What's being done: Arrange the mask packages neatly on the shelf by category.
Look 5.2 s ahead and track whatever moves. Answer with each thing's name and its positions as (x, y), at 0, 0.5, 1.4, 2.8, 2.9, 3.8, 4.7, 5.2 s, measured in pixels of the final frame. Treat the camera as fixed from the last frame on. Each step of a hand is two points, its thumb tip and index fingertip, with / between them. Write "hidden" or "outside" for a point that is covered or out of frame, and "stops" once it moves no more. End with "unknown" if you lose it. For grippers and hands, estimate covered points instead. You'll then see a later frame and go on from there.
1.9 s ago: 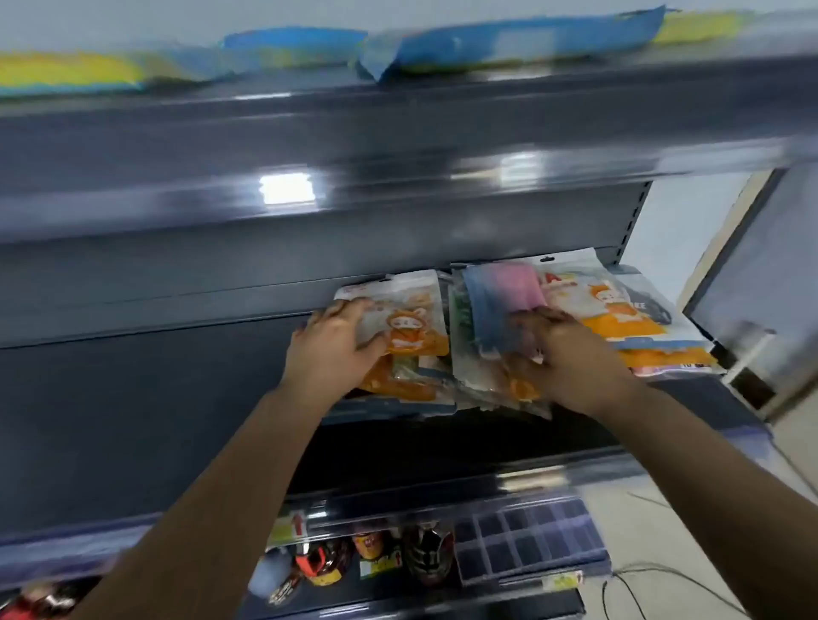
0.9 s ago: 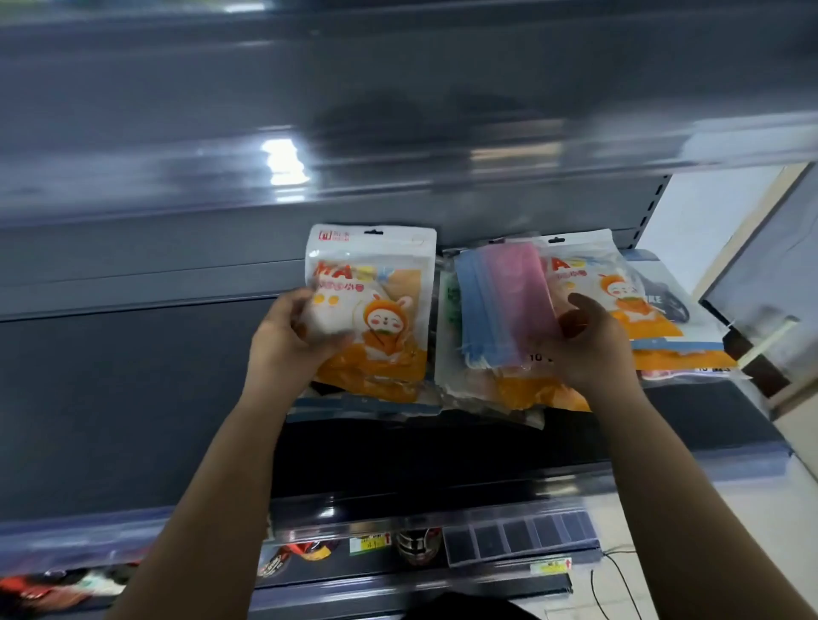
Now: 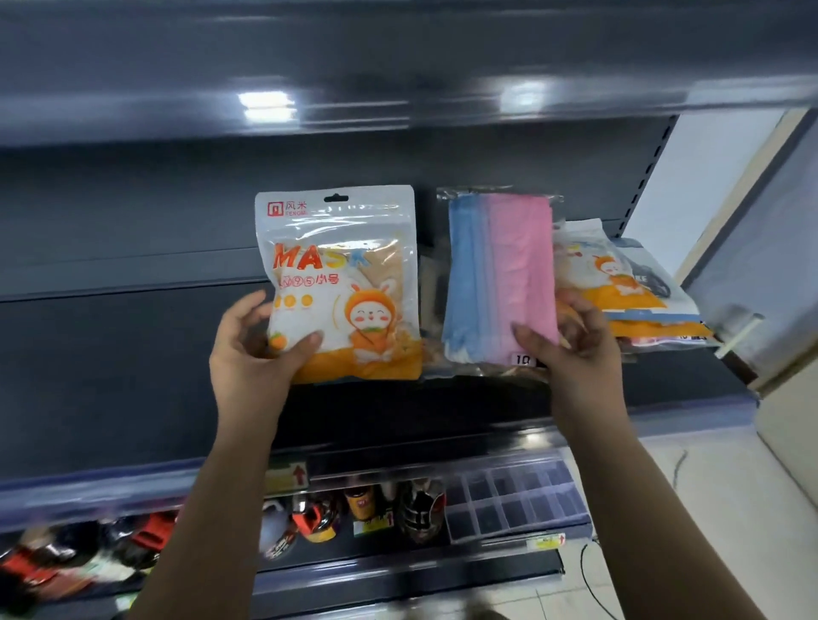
orange and white cartoon mask pack: (341, 284) (281, 313) (3, 441) outside outside outside outside outside
blue and pink mask pack: (500, 280) (438, 323) (143, 429) outside outside outside stops
left hand: (317, 337)/(270, 293) (253, 393)/(197, 358) outside outside outside outside outside (136, 443)/(164, 367)
right hand: (515, 335)/(541, 294) (470, 398)/(491, 329) (149, 530)/(216, 419) outside outside outside outside (169, 483)/(208, 433)

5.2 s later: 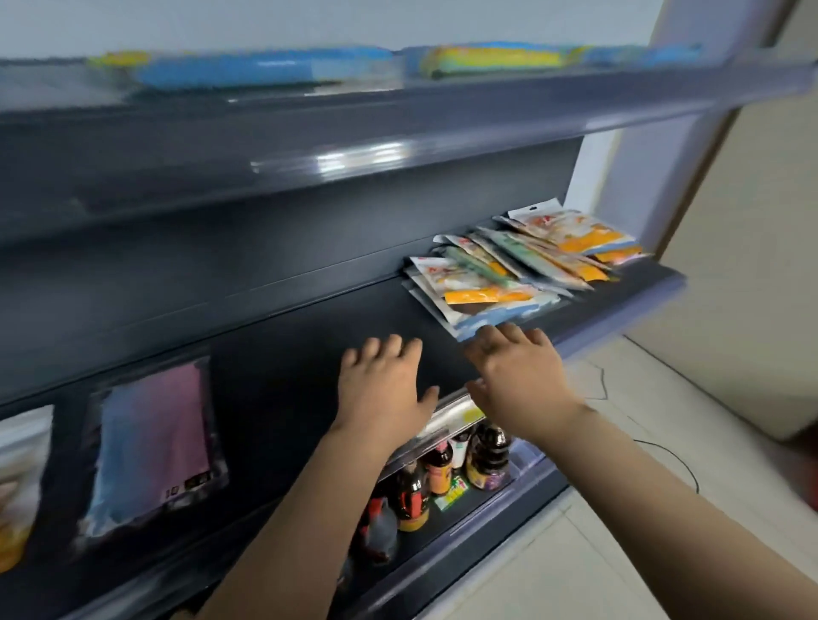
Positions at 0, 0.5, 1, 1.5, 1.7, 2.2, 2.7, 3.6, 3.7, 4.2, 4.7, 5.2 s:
orange and white cartoon mask pack: (562, 226) (562, 226) (562, 226) (562, 226) (562, 226) (562, 226) (550, 233) (598, 216) (598, 218) (598, 223) (587, 219) (545, 262)
black mask pack: (616, 243) (616, 243) (616, 243) (616, 243) (616, 243) (616, 243) (616, 243) (616, 243) (616, 243) (587, 224) (601, 217) (601, 286)
left hand: (440, 375)/(420, 326) (549, 325)/(530, 287) (595, 275)/(579, 252) (619, 249)/(597, 228) (615, 248)/(591, 225) (590, 231)/(567, 211) (582, 230)/(552, 215) (599, 234)/(564, 225) (598, 234)/(562, 225) (594, 232)/(559, 214) (617, 236)/(608, 221) (634, 304)/(636, 291)
right hand: (471, 394)/(471, 359) (567, 325)/(559, 294) (611, 277)/(611, 253) (646, 255)/(637, 234) (649, 244)/(637, 226) (616, 228)/(605, 217) (594, 216)/(585, 222) (643, 208)/(630, 206) (644, 210)/(631, 208) (645, 215)/(632, 213) (650, 209)/(631, 193) (625, 248)/(595, 213)

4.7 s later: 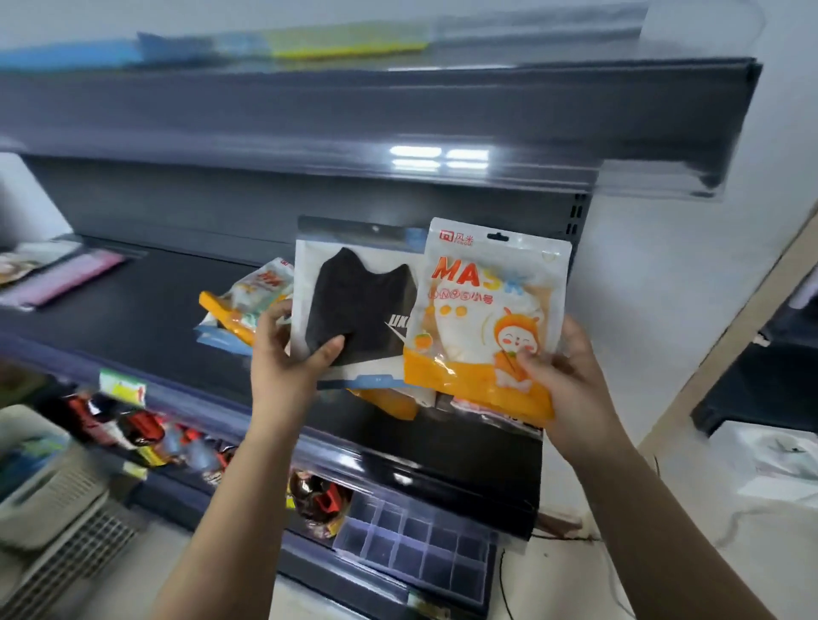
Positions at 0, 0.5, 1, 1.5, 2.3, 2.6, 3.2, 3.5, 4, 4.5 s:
orange and white cartoon mask pack: (487, 320) (274, 321) (74, 349) (76, 308) (147, 249) (124, 250) (19, 247) outside outside outside
black mask pack: (358, 304) (84, 349) outside outside (97, 283) (122, 289) (144, 296) (155, 299) stops
left hand: (340, 339)/(305, 306) (103, 388)/(48, 358) outside outside (84, 295)/(75, 281) (99, 292)/(98, 284) outside outside outside outside
right hand: (516, 350)/(532, 311) (293, 353)/(324, 290) (72, 380)/(122, 314) (77, 326)/(118, 277) (142, 268)/(179, 234) (117, 269)/(157, 240) (30, 271)/(76, 241) outside/(22, 239) outside outside/(8, 247)

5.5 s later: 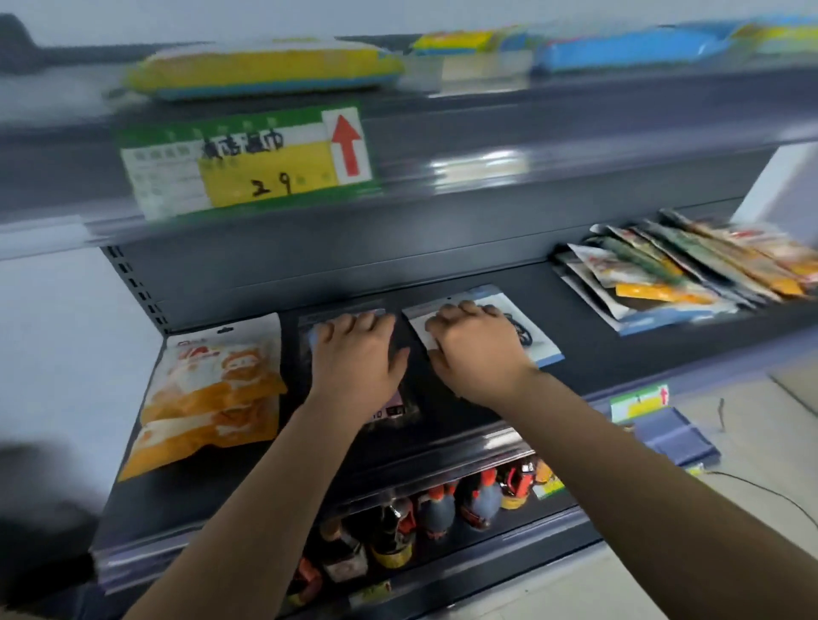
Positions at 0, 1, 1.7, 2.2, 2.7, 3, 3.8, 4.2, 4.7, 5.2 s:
orange and white cartoon mask pack: hidden (711, 233) (711, 233) (711, 233) (711, 233) (715, 239) (758, 237) (743, 240) (763, 297) (762, 492)
orange and white cartoon mask pack: hidden (784, 250) (784, 250) (784, 250) (784, 250) (781, 251) outside outside outside outside
left hand: (406, 343)/(391, 308) (785, 313)/(761, 280) outside (815, 241)/(784, 223) (768, 248)/(720, 226) (754, 252)/(715, 228) (784, 231)/(776, 212) (777, 249)/(767, 237) (816, 326)/outside outside
right hand: (436, 362)/(437, 338) outside outside outside/(815, 236) (802, 253)/(791, 235) (792, 255)/(787, 230) outside outside outside/(814, 214) (796, 360)/(770, 289)

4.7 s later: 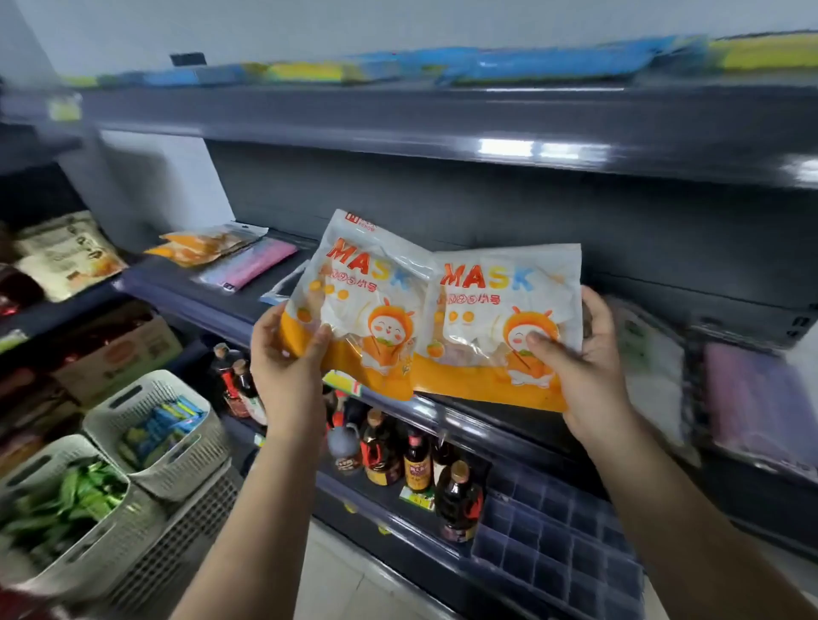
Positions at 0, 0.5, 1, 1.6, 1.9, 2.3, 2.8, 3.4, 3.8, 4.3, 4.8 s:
orange and white cartoon mask pack: (360, 304) (140, 336) (29, 335) (25, 276) (45, 254) (77, 223) (97, 213) (125, 204) (147, 195) (186, 213) (164, 202)
orange and white cartoon mask pack: (498, 327) (270, 339) (155, 327) (127, 269) (127, 248) (128, 220) (163, 207) (164, 216) (124, 209) stops
left hand: (325, 324)/(295, 305) (99, 361)/(51, 345) outside (7, 291)/outside (26, 268)/outside (52, 233)/(27, 222) (73, 221)/(60, 214) (106, 211)/(96, 203) (136, 202)/(124, 193) (164, 218)/(172, 209) (186, 232)/(200, 209)
right hand: (524, 340)/(566, 286) (303, 343)/(342, 289) (176, 326)/(228, 281) (152, 275)/(181, 240) (157, 254)/(186, 224) (162, 231)/(190, 207) (195, 215)/(226, 200) (193, 210)/(228, 198) (154, 213)/(196, 190) (194, 222)/(230, 211) (204, 248)/(222, 231)

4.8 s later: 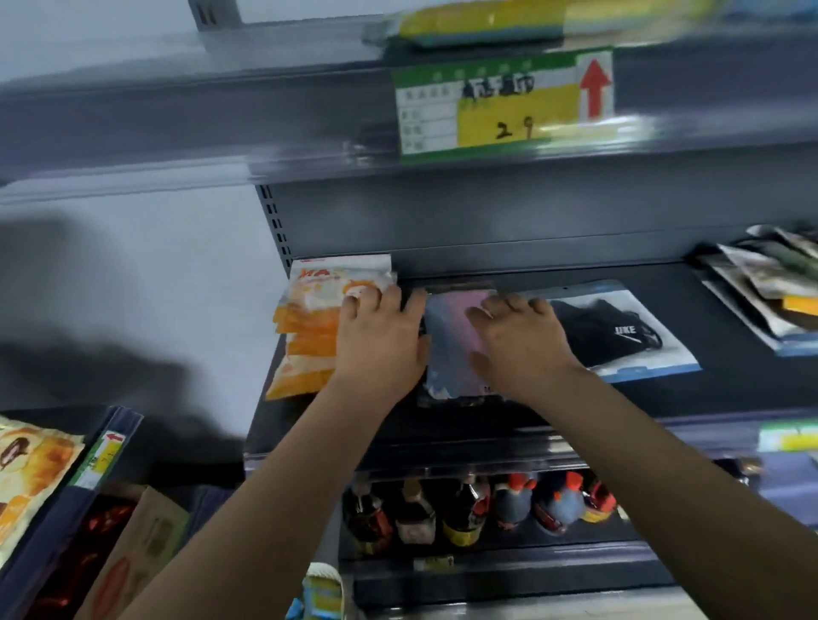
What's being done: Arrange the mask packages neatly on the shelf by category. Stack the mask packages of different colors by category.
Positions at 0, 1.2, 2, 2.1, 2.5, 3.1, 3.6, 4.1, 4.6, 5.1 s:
left hand: (425, 329)/(417, 281) outside outside outside outside outside outside outside outside outside
right hand: (470, 344)/(467, 305) outside outside outside outside outside outside outside outside outside

